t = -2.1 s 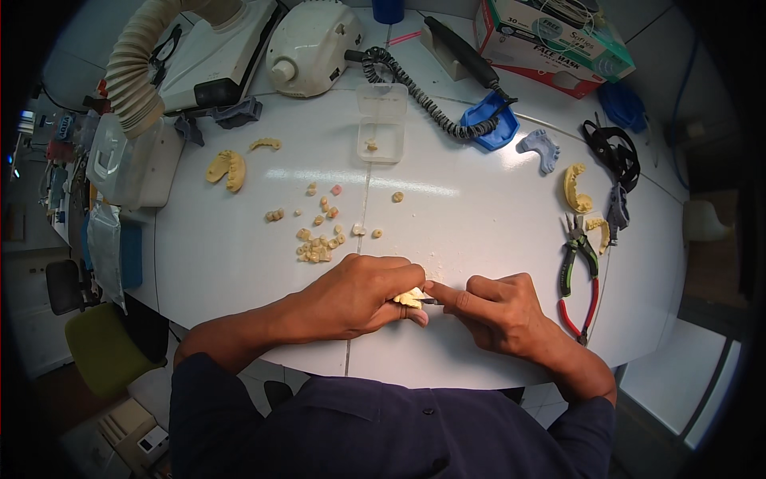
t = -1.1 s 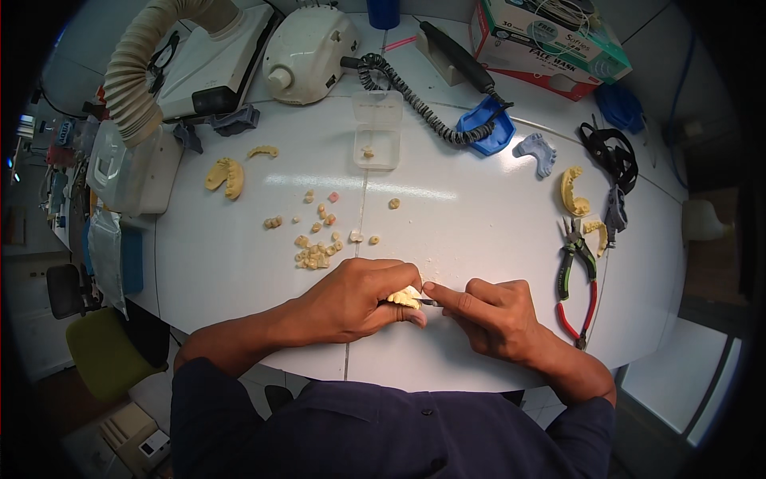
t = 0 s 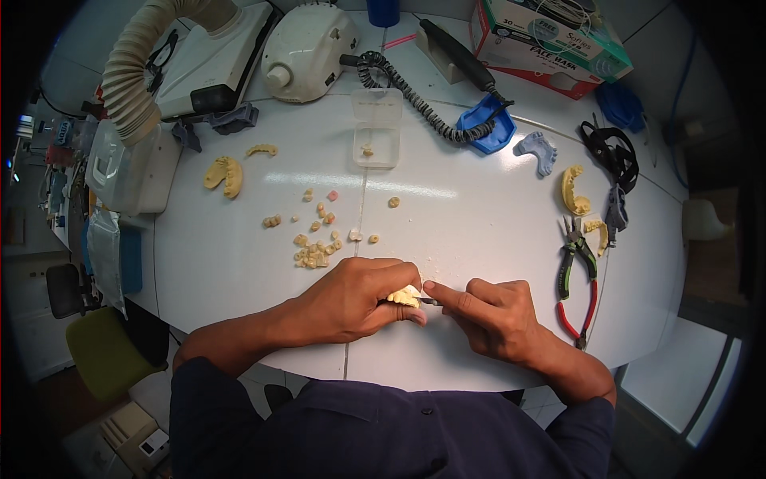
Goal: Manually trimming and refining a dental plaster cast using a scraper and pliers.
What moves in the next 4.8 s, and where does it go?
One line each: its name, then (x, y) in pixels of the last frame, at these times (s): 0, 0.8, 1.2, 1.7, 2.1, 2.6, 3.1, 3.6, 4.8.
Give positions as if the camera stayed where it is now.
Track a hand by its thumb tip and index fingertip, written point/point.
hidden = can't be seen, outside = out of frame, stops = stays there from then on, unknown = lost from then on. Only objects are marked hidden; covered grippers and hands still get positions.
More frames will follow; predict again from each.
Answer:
yellow and white dental cast: (405, 297) (405, 296) (405, 299) (405, 297) (404, 296) (405, 295) (407, 306) (403, 278) (399, 277)
metal scraper knife: (433, 302) (433, 302) (433, 304) (436, 302) (434, 303) (433, 303) (452, 296) (461, 266) (439, 293)
left hand: (418, 321)/(413, 297) (416, 320)/(413, 297) (418, 323)/(414, 296) (420, 322)/(414, 296) (419, 321)/(415, 297) (418, 320)/(416, 296) (420, 337)/(413, 303) (406, 302)/(418, 250) (420, 302)/(411, 270)
right hand: (451, 312)/(426, 285) (453, 312)/(426, 285) (452, 313)/(425, 285) (452, 312)/(427, 284) (451, 313)/(426, 285) (450, 313)/(424, 285) (457, 304)/(440, 278) (482, 279)/(471, 253) (456, 306)/(445, 290)

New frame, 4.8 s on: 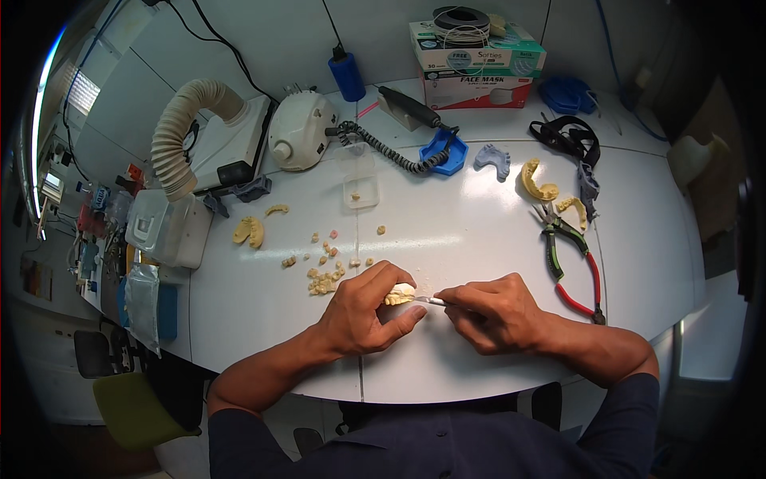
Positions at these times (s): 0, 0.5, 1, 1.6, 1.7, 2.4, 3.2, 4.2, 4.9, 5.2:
right hand: (458, 312)/(442, 297) (454, 316)/(441, 301) (455, 315)/(441, 302) (453, 314)/(441, 298) (453, 314)/(441, 298) (455, 315)/(442, 301) (455, 314)/(442, 300) (457, 317)/(448, 307) stops

